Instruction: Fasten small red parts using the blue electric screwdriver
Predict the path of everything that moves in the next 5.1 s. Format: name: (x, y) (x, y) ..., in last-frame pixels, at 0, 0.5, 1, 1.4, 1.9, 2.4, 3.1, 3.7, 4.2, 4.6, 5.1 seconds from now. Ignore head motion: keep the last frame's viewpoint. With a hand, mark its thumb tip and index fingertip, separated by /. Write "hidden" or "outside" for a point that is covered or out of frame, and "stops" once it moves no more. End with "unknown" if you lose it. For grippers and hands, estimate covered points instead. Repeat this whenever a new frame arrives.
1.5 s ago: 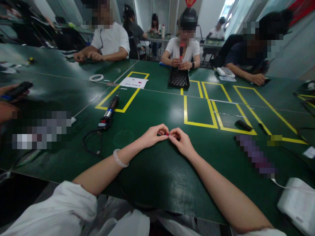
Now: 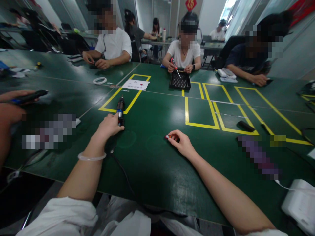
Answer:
blue and black electric screwdriver: (120, 113) (160, 120) (170, 124) (170, 124) (154, 121) (112, 115) stops
left hand: (124, 127)/(120, 117) (159, 135)/(160, 121) (167, 140)/(169, 125) (170, 138)/(167, 124) (151, 133)/(149, 120) (114, 125)/(107, 116) (158, 125)/(161, 126) (171, 133)/(171, 133) (170, 136)/(170, 134) (170, 131)/(169, 136) (170, 131)/(170, 136)
right hand: (169, 139)/(168, 137) (171, 137)/(171, 135) (171, 137)/(170, 137) (172, 137)/(169, 137) (170, 140)/(166, 138) (169, 140)/(166, 140) (169, 139)/(167, 136) (170, 138)/(171, 135) (171, 137)/(171, 134) (172, 135)/(172, 136) (174, 134)/(173, 136)

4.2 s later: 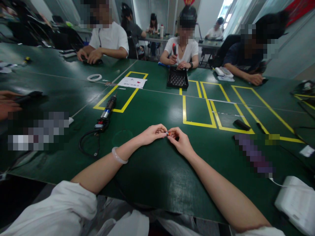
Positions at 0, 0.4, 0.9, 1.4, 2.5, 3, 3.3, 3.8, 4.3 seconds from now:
blue and black electric screwdriver: (106, 113) (106, 113) (106, 113) (106, 113) (106, 113) (106, 113) (105, 114) (125, 114) (167, 122)
left hand: (167, 135)/(167, 133) (167, 131)/(166, 135) (167, 131)/(167, 136) (168, 133)/(167, 135) (167, 132)/(168, 132) (125, 126)/(124, 113) (103, 132)/(101, 120) (126, 133)/(124, 120) (164, 143)/(165, 126)

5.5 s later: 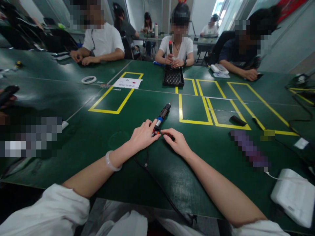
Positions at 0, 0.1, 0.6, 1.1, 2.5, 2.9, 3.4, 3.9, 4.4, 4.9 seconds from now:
blue and black electric screwdriver: (159, 121) (154, 122) (110, 119) hidden (100, 118) (100, 118) (100, 118) (102, 118) (103, 118) (145, 120)
left hand: (160, 134)/(157, 120) (153, 135)/(151, 121) (111, 129)/(105, 119) unknown

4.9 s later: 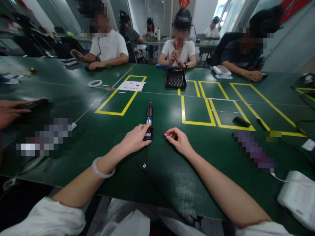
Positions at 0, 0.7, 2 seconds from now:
blue and black electric screwdriver: (149, 121) (163, 123) (151, 124)
left hand: (150, 140)/(151, 123) (163, 144)/(164, 126) (149, 138)/(148, 123)

